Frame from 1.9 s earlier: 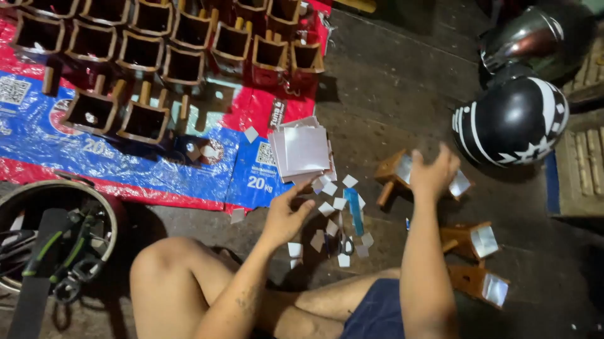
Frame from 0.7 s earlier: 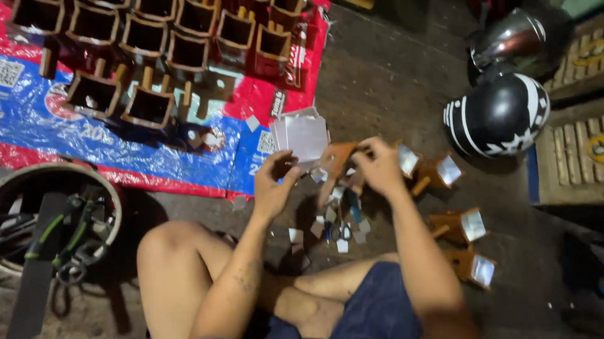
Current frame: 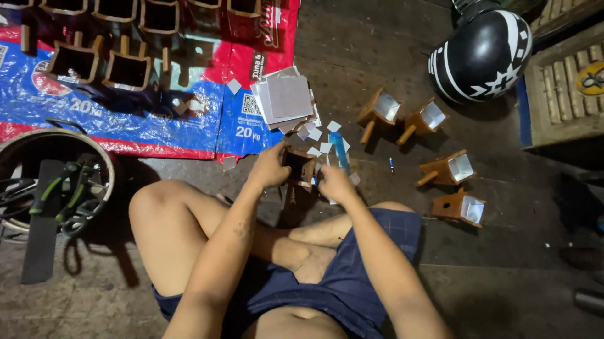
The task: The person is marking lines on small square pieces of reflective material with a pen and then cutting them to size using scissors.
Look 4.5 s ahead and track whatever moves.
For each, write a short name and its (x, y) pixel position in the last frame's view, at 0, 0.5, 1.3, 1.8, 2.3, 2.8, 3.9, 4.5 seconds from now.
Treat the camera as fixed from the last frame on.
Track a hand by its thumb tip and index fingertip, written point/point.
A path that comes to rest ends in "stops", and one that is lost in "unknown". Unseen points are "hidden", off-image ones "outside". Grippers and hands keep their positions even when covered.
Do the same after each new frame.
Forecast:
square wooden holder with peg handle: (299, 169) (297, 172) (295, 172) (305, 166) (306, 173) (305, 173) (308, 157) (308, 155)
square reflective sheet: (289, 97) (289, 97) (289, 97) (293, 96) (316, 84) (324, 142) (306, 192) (305, 192)
blue pen: (315, 182) (327, 167) (327, 168) (316, 95) (330, 101) (358, 158) (340, 178) (340, 177)
left hand: (289, 169)/(286, 147) (285, 166)/(285, 149) (283, 168)/(284, 154) (296, 169)/(293, 153) (294, 172)/(294, 161) (286, 163)/(285, 150) (291, 172)/(288, 167) (291, 172)/(288, 165)
right hand: (322, 182)/(322, 179) (330, 190)/(328, 183) (326, 200)/(329, 189) (302, 106)/(317, 93) (314, 104)/(325, 105) (338, 158)/(351, 140) (321, 179)/(323, 172) (320, 178)/(322, 172)

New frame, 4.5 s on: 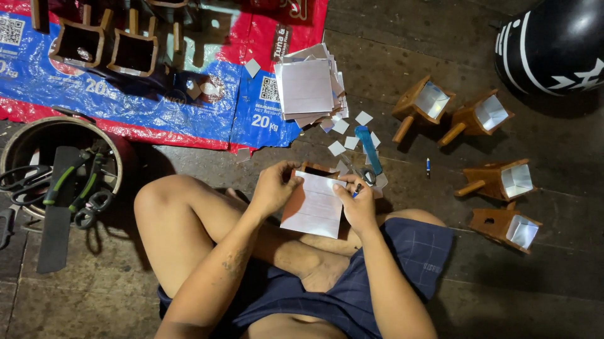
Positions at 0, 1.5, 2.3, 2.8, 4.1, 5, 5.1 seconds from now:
square wooden holder with peg handle: (318, 170) (318, 171) (318, 170) (319, 172) (304, 171) stops
blue pen: (357, 190) (355, 193) (355, 190) (353, 191) (323, 176) (324, 183) (323, 183)
right hand: (334, 188)/(337, 181) (335, 189)/(338, 181) (336, 189)/(339, 182) (334, 190)/(337, 182) (312, 175)/(320, 174) (309, 179)/(319, 182) (308, 180)/(319, 183)

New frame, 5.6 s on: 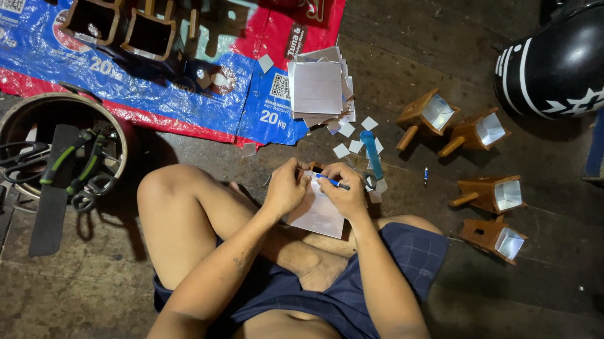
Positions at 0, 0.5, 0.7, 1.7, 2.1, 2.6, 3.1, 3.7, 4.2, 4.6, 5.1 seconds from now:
square wooden holder with peg handle: (314, 168) (313, 167) (312, 170) (327, 169) (326, 167) (326, 168) (326, 168) (325, 167) (324, 168) (323, 167) (320, 181)
square reflective sheet: (317, 206) (316, 205) (318, 207) (321, 203) (320, 202) (319, 203) (321, 202) (320, 202) (320, 202) (318, 202) (329, 201)
blue pen: (333, 182) (334, 183) (341, 182) (363, 192) (362, 189) (361, 191) (370, 182) (351, 183) (352, 184) (351, 182) (383, 230)
right hand: (319, 178)/(329, 181) (319, 181)/(328, 183) (330, 175)/(338, 177) (345, 186)/(353, 188) (346, 185)/(354, 185) (346, 186)/(355, 186) (352, 175)/(360, 176) (337, 180)/(342, 179) (335, 182)/(339, 181) (336, 181)/(340, 178) (366, 218)/(372, 206)

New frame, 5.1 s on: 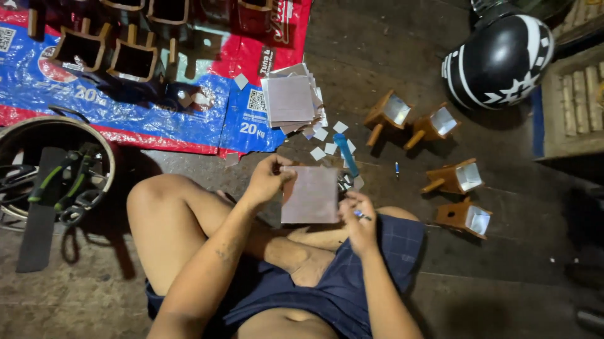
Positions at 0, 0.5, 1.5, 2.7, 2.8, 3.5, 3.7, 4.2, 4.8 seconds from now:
square wooden holder with peg handle: (299, 177) (298, 191) (307, 174) stops
square reflective sheet: (310, 195) (341, 205) (309, 204) stops
blue pen: (361, 215) (382, 231) (345, 187) (347, 190) stops
left hand: (293, 175)/(290, 167) (294, 180)/(298, 166) (285, 168)/(282, 176) (291, 181)/(288, 175) stops
right hand: (344, 205)/(348, 195) (363, 215)/(364, 212) (322, 184)/(328, 183) stops

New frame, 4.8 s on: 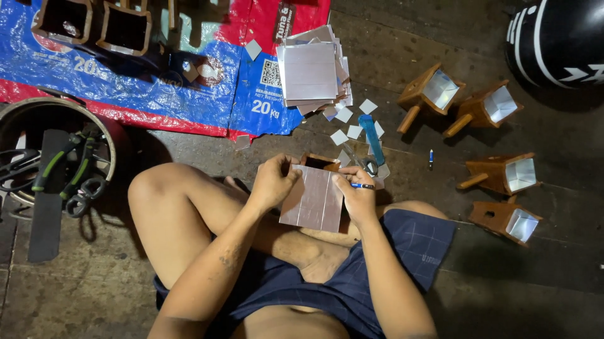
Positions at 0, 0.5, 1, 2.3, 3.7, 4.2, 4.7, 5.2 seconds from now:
blue pen: (361, 186) (361, 184) (329, 178) (322, 175) (349, 180) (352, 181) (353, 182) (372, 185)
right hand: (334, 178)/(338, 172) (340, 173)/(345, 168) (314, 170)/(323, 172) (305, 173)/(313, 173) (334, 175)/(343, 177) (337, 177)/(344, 178) (338, 178)/(344, 179) (353, 174)/(360, 173)

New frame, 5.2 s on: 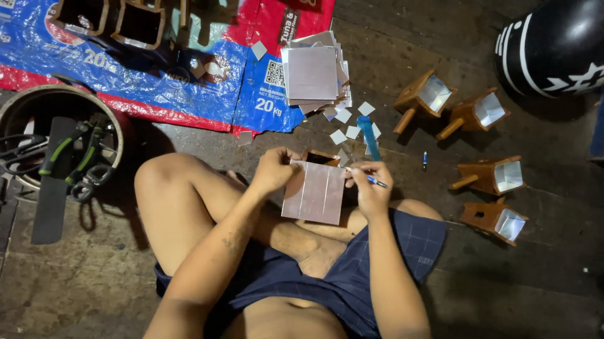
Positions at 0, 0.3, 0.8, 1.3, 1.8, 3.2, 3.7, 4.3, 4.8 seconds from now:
square wooden holder with peg handle: (322, 158) (322, 158) (318, 181) (317, 190) (326, 160) (326, 168) stops
square reflective sheet: (314, 192) (346, 156) (375, 179) (355, 183) (322, 193) (317, 202) stops
blue pen: (372, 180) (377, 208) (417, 226) (403, 221) (365, 202) (364, 196) (365, 195) (365, 195) (373, 188)
left hand: (296, 167)/(297, 162) (315, 141)/(310, 130) (323, 163)/(326, 157) (303, 179)/(310, 153) (308, 175)/(305, 154) (304, 175)/(303, 171) stops
right hand: (354, 169)/(360, 168) (373, 203)/(373, 181) (391, 197)/(396, 198) (375, 199)/(380, 197) (339, 196)/(346, 187) (338, 185)/(343, 179) (338, 185)/(342, 179) (339, 184)/(342, 178) (367, 176)/(366, 170)

